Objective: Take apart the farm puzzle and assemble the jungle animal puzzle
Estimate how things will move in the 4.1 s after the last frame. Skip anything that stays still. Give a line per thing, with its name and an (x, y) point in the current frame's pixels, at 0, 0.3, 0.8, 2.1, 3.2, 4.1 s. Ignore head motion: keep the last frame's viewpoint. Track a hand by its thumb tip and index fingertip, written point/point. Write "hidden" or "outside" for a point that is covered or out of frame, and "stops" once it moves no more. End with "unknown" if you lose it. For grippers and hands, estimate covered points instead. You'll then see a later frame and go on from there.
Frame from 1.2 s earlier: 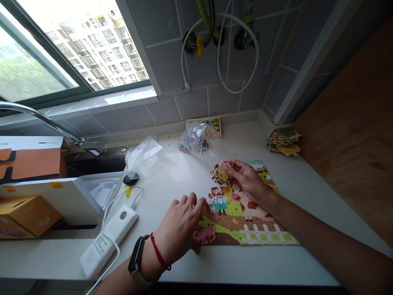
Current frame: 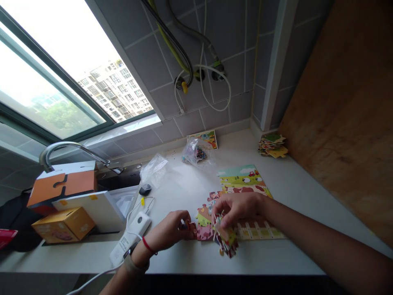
stack of farm puzzle pieces: (225, 238) (228, 246) (237, 247) (238, 249) (217, 178) (216, 178)
pink pig puzzle pieces: (190, 230) (186, 229) (205, 233) (201, 212) (206, 186) hidden
left hand: (191, 237)/(190, 229) (192, 236)/(189, 231) (211, 245)/(207, 232) (203, 219)/(200, 205) (213, 191)/(205, 188) (220, 206)/(209, 174)
right hand: (223, 230)/(214, 223) (226, 241)/(219, 234) (238, 240)/(224, 238) (243, 244)/(228, 242) (216, 173)/(214, 170) (215, 173)/(215, 166)

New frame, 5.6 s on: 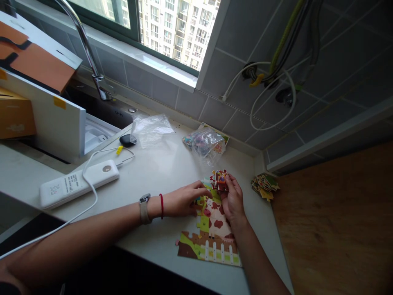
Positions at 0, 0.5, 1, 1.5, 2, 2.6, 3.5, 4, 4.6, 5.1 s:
stack of farm puzzle pieces: (219, 180) (218, 181) (219, 181) (217, 180) (219, 181) (222, 180) (210, 183) (212, 183) (208, 183) (203, 188)
teal farmer puzzle pieces: (199, 201) (198, 202) (198, 203) (198, 195) (196, 188) (189, 172) (188, 170) (190, 174) (192, 174) hidden
left hand: (198, 210)/(211, 199) (196, 214)/(206, 199) (195, 210)/(204, 200) (206, 208)/(209, 194) (202, 198)/(204, 187) (194, 179)/(196, 173) (194, 178)/(195, 168) (197, 183)/(197, 171) (201, 173)/(199, 168) (205, 177)/(206, 167)
right hand: (225, 176)/(226, 174) (225, 175)/(226, 174) (225, 175)/(226, 174) (226, 175)/(225, 174) (226, 176)/(226, 174) (229, 176)/(229, 174) (218, 178)/(218, 175) (221, 178)/(220, 176) (215, 179)/(215, 175) (208, 183)/(208, 176)

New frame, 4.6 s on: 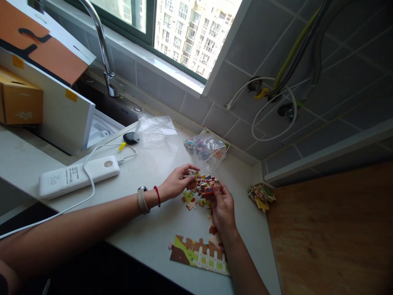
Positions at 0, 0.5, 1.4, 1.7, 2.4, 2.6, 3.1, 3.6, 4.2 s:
stack of farm puzzle pieces: (206, 188) (202, 192) (214, 187) (205, 191) (200, 188) (199, 189) (198, 191) stops
farm puzzle with cow and fence: (211, 238) (211, 238) (211, 238) (211, 238) (211, 238) (211, 238) (211, 238) (218, 234) (212, 234)
left hand: (201, 177)/(199, 172) (204, 181)/(205, 172) (187, 193)/(203, 176) (197, 185)/(199, 181) (203, 207)/(205, 174) (200, 202)/(204, 175) (200, 203)/(203, 176) (202, 201)/(203, 179) (203, 204)/(203, 182)
right hand: (214, 184)/(214, 180) (207, 188)/(207, 181) (223, 183)/(223, 182) (214, 184)/(212, 180) (205, 189)/(207, 182) (201, 193)/(203, 183) (218, 198)/(225, 187) (215, 197)/(223, 186) (216, 191)/(221, 182)

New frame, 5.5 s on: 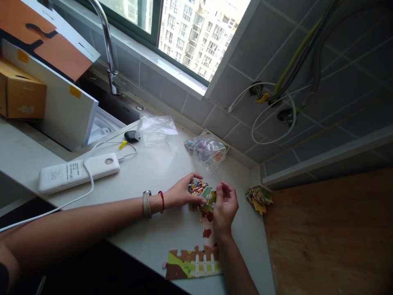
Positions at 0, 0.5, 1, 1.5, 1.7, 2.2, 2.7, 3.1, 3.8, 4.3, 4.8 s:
stack of farm puzzle pieces: (200, 191) (198, 183) (195, 178) (194, 177) (195, 177) (194, 177) (194, 167) (195, 167) (198, 173) (196, 176) (199, 184)
brown and green puzzle pieces: (177, 265) (177, 265) (177, 265) (177, 265) (177, 265) (175, 263) (179, 244) (183, 221) (195, 237) (196, 225) (217, 192)
green meadow and sky puzzle pieces: hidden (203, 202) (201, 199) (201, 196) (201, 198) (208, 189) stops
left hand: (205, 204)/(202, 180) (203, 194)/(198, 174) (202, 187)/(194, 170) (202, 185)/(194, 169) (202, 185)/(194, 169) (201, 185)/(193, 169) (199, 173)/(193, 159) (198, 171)/(194, 158) (201, 178)/(197, 164) (201, 181)/(195, 165) (199, 200)/(204, 173)
right hand: (220, 185)/(221, 183) (218, 184)/(218, 181) (201, 209)/(207, 184) (204, 200)/(208, 184) (202, 202)/(205, 191) (178, 281)/(178, 251) (181, 254)/(185, 239) (183, 226)/(184, 217) (195, 251)/(194, 222) (192, 231)/(198, 222) (206, 194)/(211, 188)

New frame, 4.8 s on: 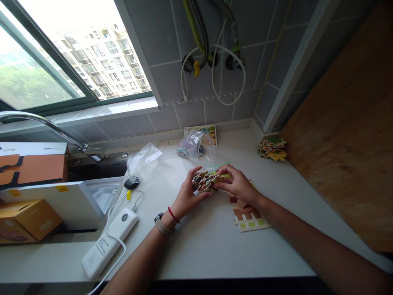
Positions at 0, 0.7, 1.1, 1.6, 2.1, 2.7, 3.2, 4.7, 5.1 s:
stack of farm puzzle pieces: (204, 181) (214, 188) (235, 161) (233, 162) (237, 159) (239, 159) (235, 161) (225, 175) (225, 175)
green meadow and sky puzzle pieces: (221, 177) (221, 177) (221, 177) (222, 178) (220, 176) (221, 179) (221, 181) (206, 174) (210, 172)
left hand: (213, 195)/(202, 169) (213, 188)/(204, 170) (210, 184)/(211, 184) (220, 191)/(219, 172) (221, 187)/(216, 169) (215, 182)/(212, 167) (225, 196)/(219, 175) (202, 167)/(204, 166) (205, 171)/(212, 165)
right hand: (214, 187)/(218, 176) (211, 201)/(204, 178) (225, 165)/(235, 148) (228, 171)/(232, 153) (227, 164)/(238, 150) (229, 162)/(240, 151) (226, 165)/(236, 153) (221, 184)/(218, 167) (224, 182)/(218, 167)

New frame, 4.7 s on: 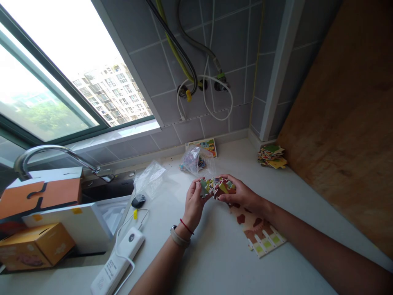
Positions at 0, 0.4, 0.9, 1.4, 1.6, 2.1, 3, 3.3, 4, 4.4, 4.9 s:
stack of farm puzzle pieces: (223, 188) (223, 188) (235, 172) (235, 169) (233, 172) (222, 183) (221, 188) (220, 190) (222, 184) (234, 171) (234, 173)
farm puzzle with cow and fence: (256, 228) (256, 228) (256, 228) (256, 228) (256, 228) (256, 228) (256, 228) (256, 228) (256, 228) (257, 224) (245, 216)
green meadow and sky puzzle pieces: (207, 188) (211, 185) (228, 190) (221, 188) (211, 186) (198, 190) (193, 191) (194, 190) hidden hidden hidden
left hand: (201, 181)/(204, 180) (204, 185)/(211, 178) (239, 207)/(224, 176) (224, 192)/(225, 186) (217, 185)/(216, 183) (212, 183)/(212, 181) (206, 181)/(210, 180) (206, 183)/(198, 171) (217, 192)/(220, 192) (264, 258)/(256, 208) (253, 249)/(255, 227)
right hand: (219, 198)/(217, 180) (221, 195)/(217, 180) (235, 167)/(236, 166) (237, 166)/(238, 165) (235, 169)/(235, 166) (220, 185)/(221, 174) (222, 187)/(220, 180) (220, 190)/(218, 180) (223, 184)/(222, 177) (236, 165)/(237, 163) (236, 166)/(237, 164)

